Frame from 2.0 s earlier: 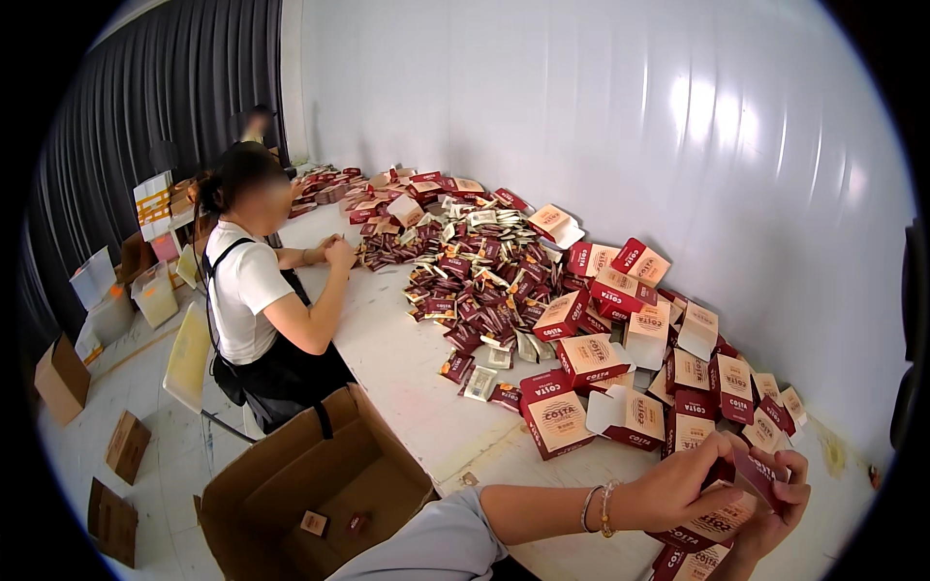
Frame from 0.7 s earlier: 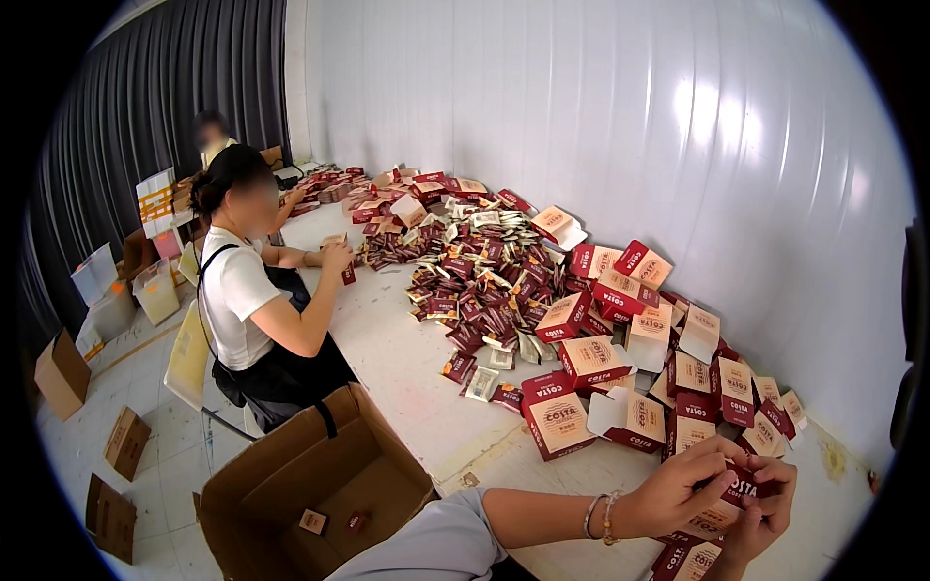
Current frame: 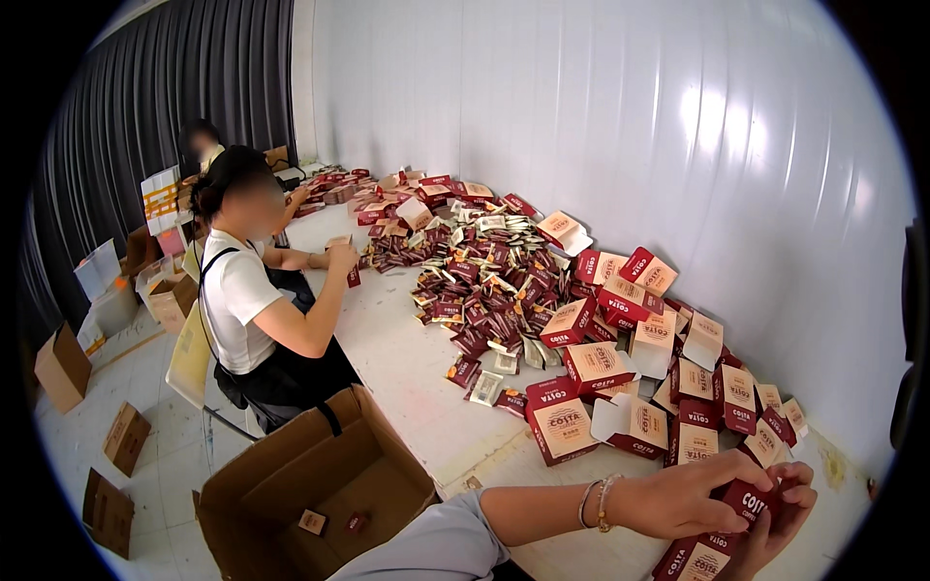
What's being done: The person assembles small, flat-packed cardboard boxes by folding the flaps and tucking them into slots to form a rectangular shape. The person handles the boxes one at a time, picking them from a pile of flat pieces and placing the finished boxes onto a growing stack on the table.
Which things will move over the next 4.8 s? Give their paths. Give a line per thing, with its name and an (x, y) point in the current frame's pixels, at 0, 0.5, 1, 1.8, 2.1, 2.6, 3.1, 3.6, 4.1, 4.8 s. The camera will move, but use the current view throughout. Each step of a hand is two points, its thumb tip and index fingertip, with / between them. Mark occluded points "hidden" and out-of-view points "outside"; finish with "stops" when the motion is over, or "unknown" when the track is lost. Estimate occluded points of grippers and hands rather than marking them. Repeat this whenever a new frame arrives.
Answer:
red and cream Costa box: (744, 501) (682, 342) stops
red and cream Costa box: (697, 561) (697, 561) (699, 555) (730, 455) (729, 478) (739, 484) (748, 475) (737, 485) (729, 487) (745, 481)
left hand: (722, 531)/(752, 504) (683, 485)/(719, 438) outside (706, 421)/(718, 412) (713, 518)/(748, 478) (712, 509)/(728, 447) (735, 472)/(749, 415) (736, 478)/(744, 459) (732, 463)/(743, 449) (713, 464)/(726, 428)
right hand: (767, 495)/(790, 482) (768, 491)/(809, 453) (792, 481)/(821, 447) (758, 476)/(780, 438) (751, 471)/(769, 434) (749, 490)/(761, 458) (773, 488)/(780, 463) (765, 493)/(772, 471) (759, 492)/(775, 465) (729, 499)/(767, 469)

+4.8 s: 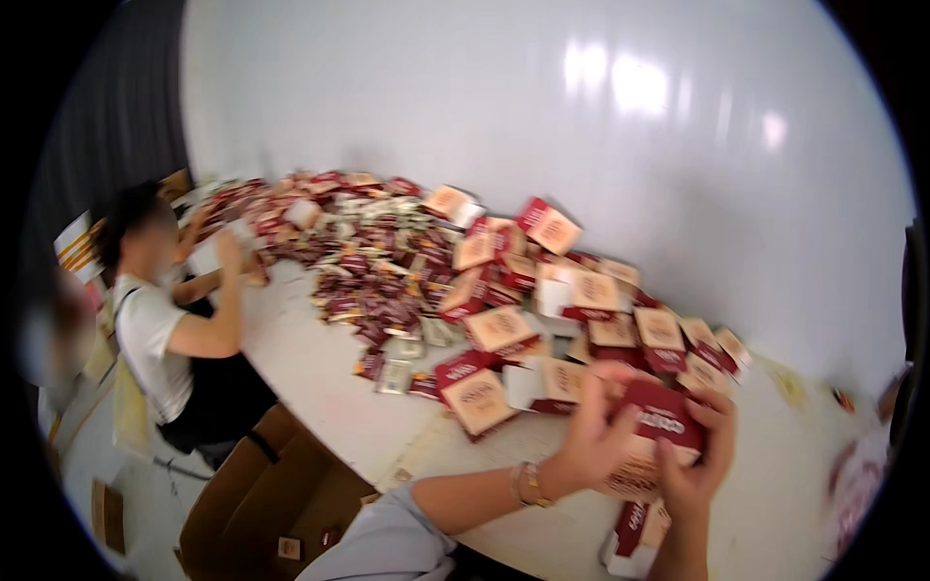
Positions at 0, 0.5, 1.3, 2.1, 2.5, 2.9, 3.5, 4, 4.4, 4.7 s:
red and cream Costa box: (652, 439) (648, 431) (624, 454) (614, 457) (605, 344) (457, 238) stops
red and cream Costa box: (641, 533) (641, 533) (641, 533) (641, 533) (641, 533) (641, 533) (666, 509) (756, 392) (759, 390) (753, 414)
left hand: (630, 412)/(634, 374) (666, 459)/(668, 375) (640, 516)/(638, 481) (646, 507)/(654, 470) (628, 393)/(642, 364) (619, 471)/(646, 426) (609, 565)/(643, 545) (623, 366)/(635, 360) (648, 410)/(610, 337) (620, 524)/(669, 372)
right hand: (659, 445)/(693, 408) (654, 457)/(715, 404) (659, 495)/(683, 482) (691, 465)/(733, 444) (721, 464)/(774, 441) (727, 449)/(776, 427) (796, 478)/(836, 452) (722, 442)/(766, 398) (668, 434)/(691, 411) (635, 496)/(642, 424)

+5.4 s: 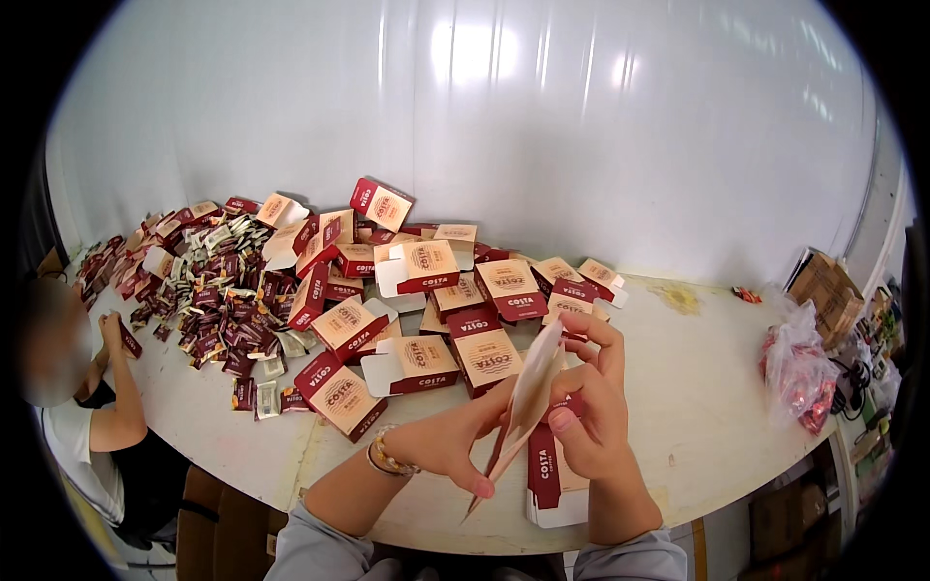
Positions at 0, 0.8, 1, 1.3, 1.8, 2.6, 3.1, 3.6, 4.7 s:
red and cream Costa box: (526, 407) (503, 358) (508, 363) (520, 387) (516, 394) (510, 407) (510, 410) (523, 389) (373, 224)
left hand: (494, 500)/(541, 381) (480, 355)/(436, 283) (488, 370)/(469, 319) (501, 384)/(486, 360) (499, 385)/(475, 352) (476, 374)/(492, 352) (478, 374)/(494, 356) (511, 407)/(509, 368) (539, 521)/(554, 502)
right hand: (528, 426)/(547, 395) (531, 379)/(556, 293) (527, 375)/(543, 307) (517, 382)/(544, 386) (521, 393)/(547, 360) (527, 378)/(533, 361) (529, 374)/(534, 367) (550, 391)/(560, 364) (700, 387)/(739, 348)

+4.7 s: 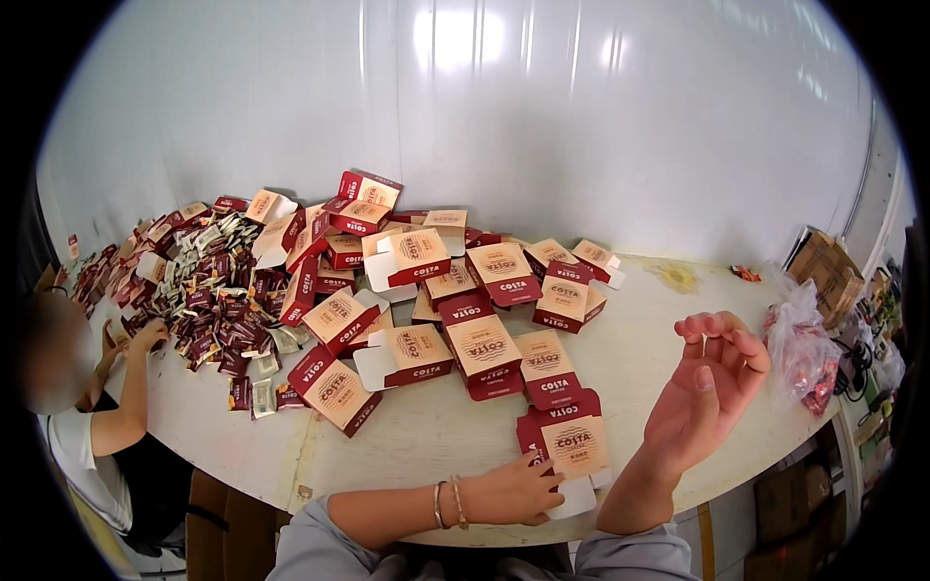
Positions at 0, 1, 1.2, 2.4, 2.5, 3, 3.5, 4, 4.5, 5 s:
red and cream Costa box: (568, 446) (487, 350) (468, 338) (496, 370) (497, 382) (488, 392) (489, 402) (493, 402) (390, 265) (426, 225)
red and cream Costa box: hidden (541, 481) (541, 481) (541, 481) (541, 481) (541, 481) (541, 481) (541, 481) (541, 481) (570, 444)
left hand: (539, 512)/(554, 492) (520, 418)/(482, 311) (446, 359)/(476, 326) (466, 373)/(445, 311) (471, 383)/(458, 344) (471, 399)/(441, 354) (466, 392)/(463, 348) (467, 403)/(476, 393) (417, 326)/(402, 277) (553, 503)/(577, 466)
right hand: (700, 376)/(741, 333) (480, 428)/(484, 322) (479, 411)/(527, 292) (513, 386)/(543, 322) (511, 385)/(534, 345) (506, 401)/(539, 351) (507, 391)/(526, 358) (519, 408)/(523, 401) (553, 368)/(605, 320) (619, 356)/(662, 318)

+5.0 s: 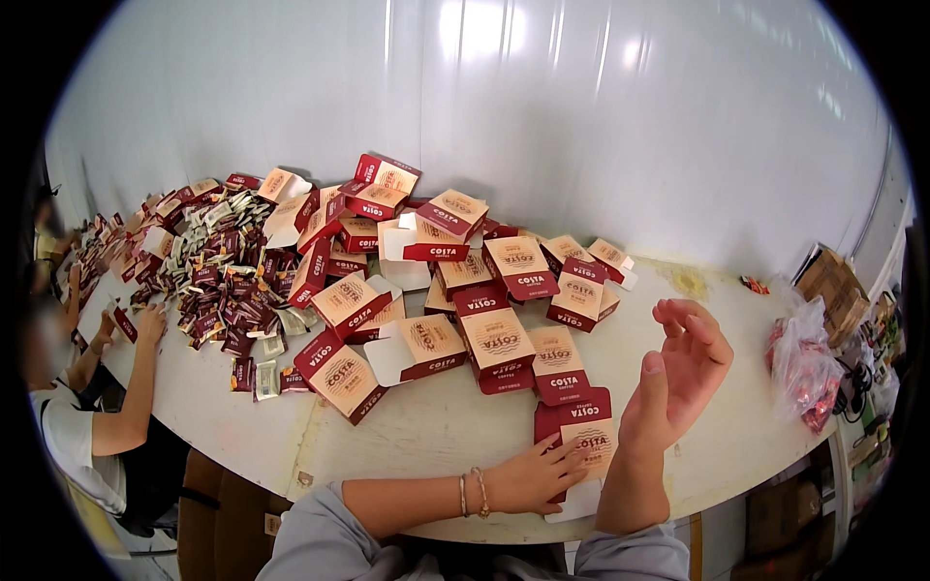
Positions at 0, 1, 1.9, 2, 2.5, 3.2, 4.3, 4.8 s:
red and cream Costa box: (580, 443) (531, 303) (537, 361) (527, 353) (532, 353) (533, 388) (516, 413) (523, 413)
left hand: (558, 502)/(585, 466) (488, 332)/(466, 263) (497, 443)/(516, 319) (503, 417)/(502, 316) (494, 356)/(454, 280) (491, 391)/(472, 374) (486, 376)/(506, 362) (516, 457)/(497, 437)
right hand: (647, 357)/(693, 321) (584, 329)/(581, 321) (497, 427)/(584, 285) (506, 420)/(588, 285) (537, 377)/(570, 309) (534, 393)/(563, 365) (542, 378)/(543, 369) (543, 441)/(552, 388)

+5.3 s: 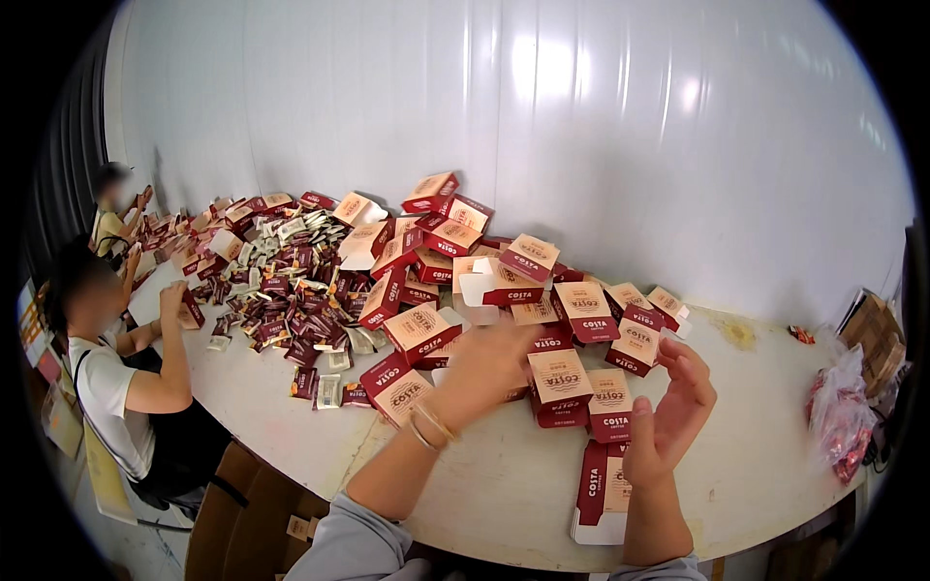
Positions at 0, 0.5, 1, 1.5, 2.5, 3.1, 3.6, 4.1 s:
red and cream Costa box: (430, 193) (395, 240) stops
red and cream Costa box: (606, 489) (617, 477) (583, 426) (548, 437) (622, 380) (618, 381) (624, 390) (618, 406)
left hand: (532, 386)/(534, 340) (588, 539)/(610, 511) (568, 412)/(578, 399) (482, 377)/(493, 376) (570, 476)/(577, 362) (583, 450)/(574, 320) (570, 460)/(578, 327) (554, 376)/(556, 347)
right hand: (640, 401)/(684, 360) (688, 410)/(732, 372) (641, 415)/(664, 370) (550, 539)/(526, 391) (537, 481)/(592, 351) (535, 470)/(578, 406) (556, 448)/(603, 424) (598, 403)/(642, 327)

